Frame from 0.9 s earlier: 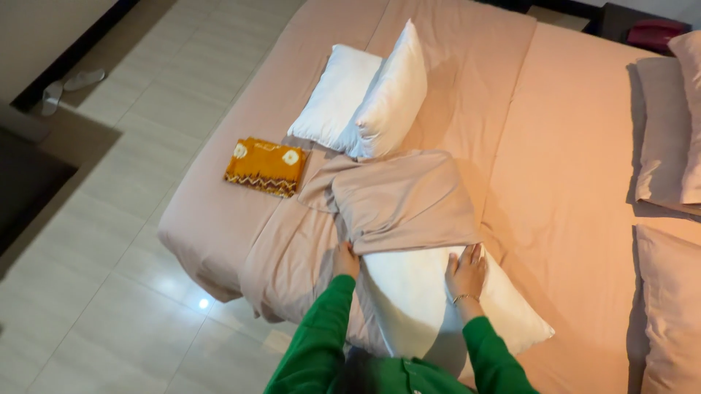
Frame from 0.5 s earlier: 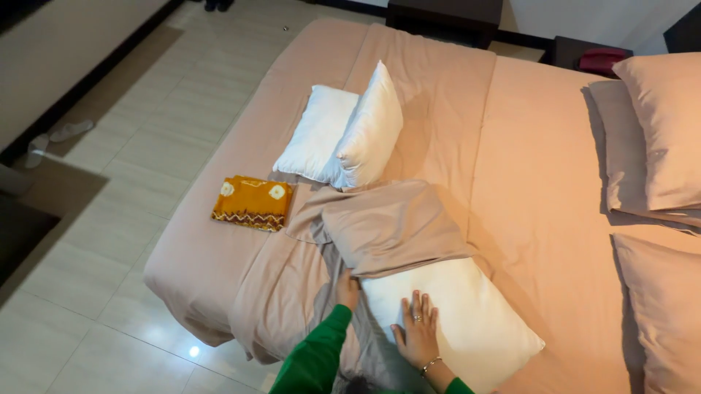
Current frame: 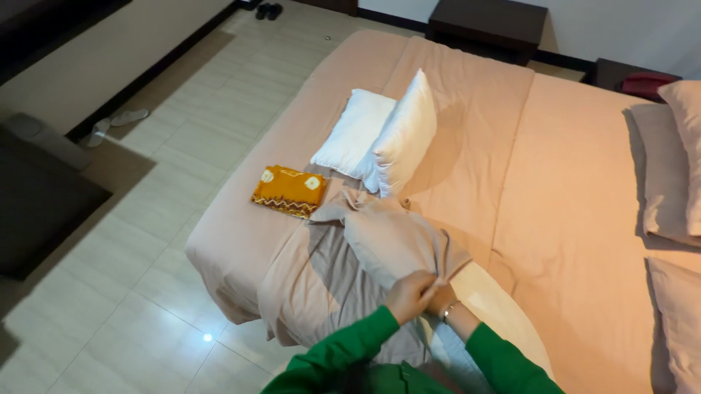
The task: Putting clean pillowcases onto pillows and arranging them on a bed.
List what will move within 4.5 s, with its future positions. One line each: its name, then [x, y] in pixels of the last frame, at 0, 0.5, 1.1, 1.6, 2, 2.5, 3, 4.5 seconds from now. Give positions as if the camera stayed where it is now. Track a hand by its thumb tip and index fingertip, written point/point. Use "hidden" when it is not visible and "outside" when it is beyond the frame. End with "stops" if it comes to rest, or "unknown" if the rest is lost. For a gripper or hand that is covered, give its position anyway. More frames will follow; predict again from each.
large white pillow: [471, 317] [450, 319] [464, 310] [427, 287] [394, 291] [394, 305] [384, 307] [377, 288]
dusty pink pillowcase: [394, 243] [412, 252] [486, 222] [404, 202] [342, 247] [351, 259] [341, 264] [295, 240]
left hand: [437, 289]/[437, 283] [425, 312]/[426, 299] [498, 363]/[518, 349] [406, 297]/[406, 287] [353, 332]/[349, 333] [361, 357]/[357, 359] [350, 352]/[345, 353] [327, 279]/[327, 268]
right hand: [418, 288]/[422, 287] [391, 283]/[394, 281] [440, 359]/[442, 354] [396, 305]/[396, 299] [385, 292]/[383, 286] [389, 284]/[385, 279] [398, 273]/[392, 266] [337, 297]/[339, 293]

